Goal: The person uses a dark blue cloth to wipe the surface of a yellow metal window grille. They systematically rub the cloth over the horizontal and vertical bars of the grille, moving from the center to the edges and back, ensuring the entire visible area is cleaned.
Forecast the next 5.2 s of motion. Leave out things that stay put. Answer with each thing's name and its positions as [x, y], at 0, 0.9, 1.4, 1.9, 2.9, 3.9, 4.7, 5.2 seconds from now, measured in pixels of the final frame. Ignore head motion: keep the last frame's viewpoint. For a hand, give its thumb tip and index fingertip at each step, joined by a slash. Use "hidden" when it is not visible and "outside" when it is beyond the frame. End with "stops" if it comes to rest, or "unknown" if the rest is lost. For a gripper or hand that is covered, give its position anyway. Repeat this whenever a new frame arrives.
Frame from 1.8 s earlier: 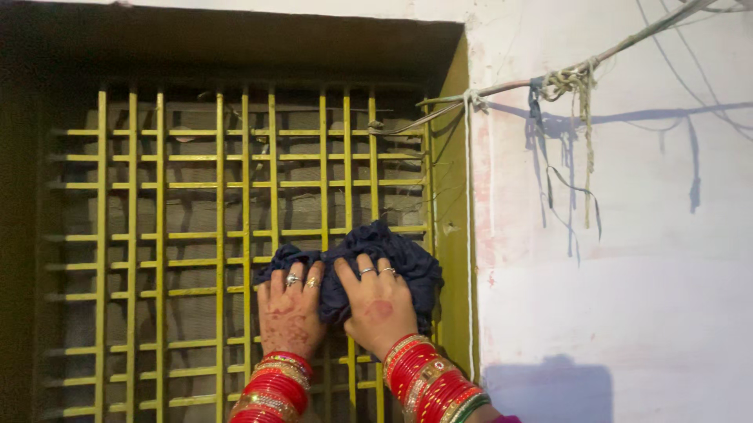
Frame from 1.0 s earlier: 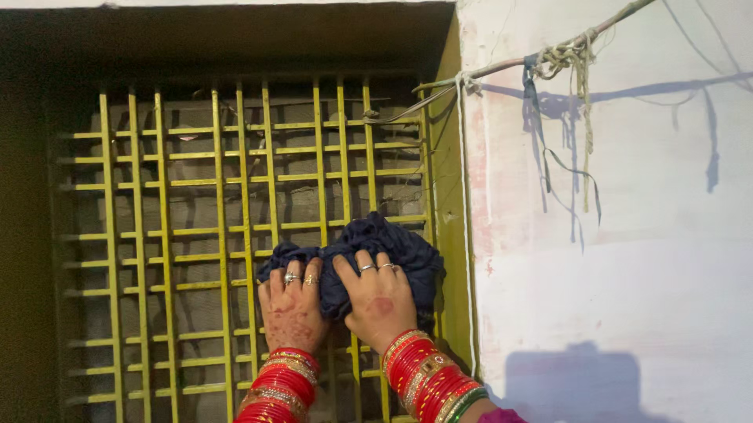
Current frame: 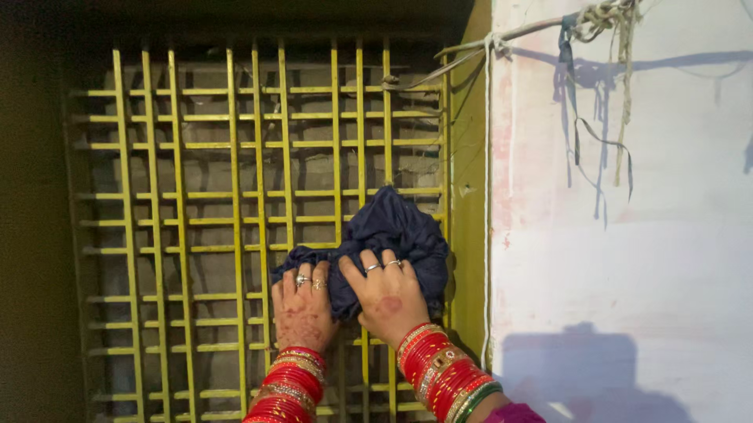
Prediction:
dark blue cloth: [374, 251] [370, 285] [367, 292] [367, 304] [367, 332] [354, 277] [331, 308] [320, 290]
left hand: [333, 307]/[324, 259] [324, 313]/[322, 277] [321, 316]/[323, 285] [320, 325]/[321, 294] [322, 346]/[324, 317] [315, 302]/[317, 259] [311, 365]/[296, 276] [293, 315]/[282, 245]
right hand: [368, 305]/[345, 259] [364, 333]/[348, 281] [362, 334]/[347, 285] [364, 346]/[348, 297] [362, 378]/[349, 321] [353, 313]/[327, 257] [338, 325]/[322, 275] [320, 291]/[310, 243]

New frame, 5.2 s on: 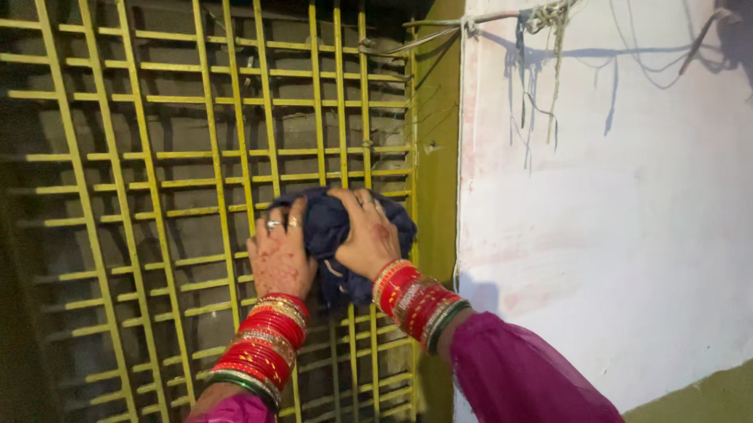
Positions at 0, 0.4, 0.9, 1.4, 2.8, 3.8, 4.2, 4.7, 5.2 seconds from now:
dark blue cloth: [341, 235] [336, 224] [342, 238] [344, 246] [347, 251] [346, 267] [349, 270] [346, 280] [345, 284]
left hand: [311, 261]/[298, 199] [315, 249]/[302, 196] [327, 268]/[306, 222] [324, 273]/[308, 232] [322, 290]/[309, 243] [311, 300]/[311, 257] [311, 301]/[312, 262] [311, 307]/[314, 270] [309, 311]/[314, 275]
right hand: [343, 236]/[333, 195] [324, 247]/[324, 188] [328, 270]/[332, 217] [330, 275]/[332, 225] [336, 281]/[338, 232] [338, 295]/[339, 250] [338, 301]/[338, 257] [339, 308]/[338, 264] [342, 312]/[336, 270]

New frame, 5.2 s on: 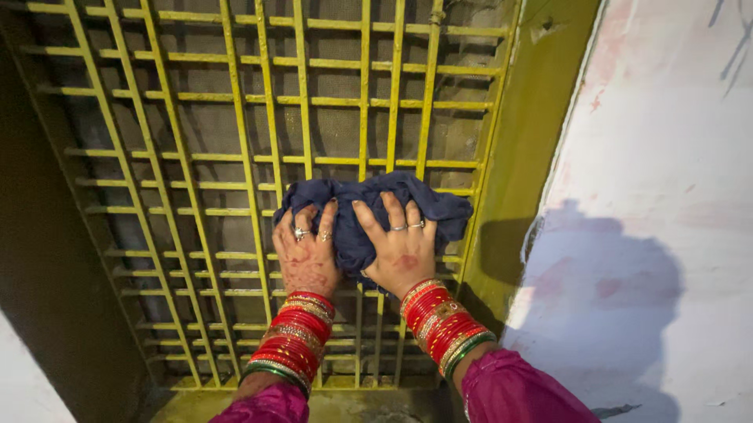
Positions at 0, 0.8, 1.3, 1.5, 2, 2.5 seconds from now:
dark blue cloth: [369, 219] [369, 227] [368, 229] [365, 233] [397, 251] [399, 250]
left hand: [323, 241]/[333, 200] [326, 240]/[335, 207] [324, 238]/[336, 206] [320, 236]/[331, 200] [359, 293]/[353, 220] [357, 265]/[357, 222]
right hand: [360, 251]/[356, 200] [363, 259]/[358, 210] [368, 265]/[357, 208] [376, 260]/[358, 203] [396, 271]/[382, 220] [401, 276]/[382, 227]

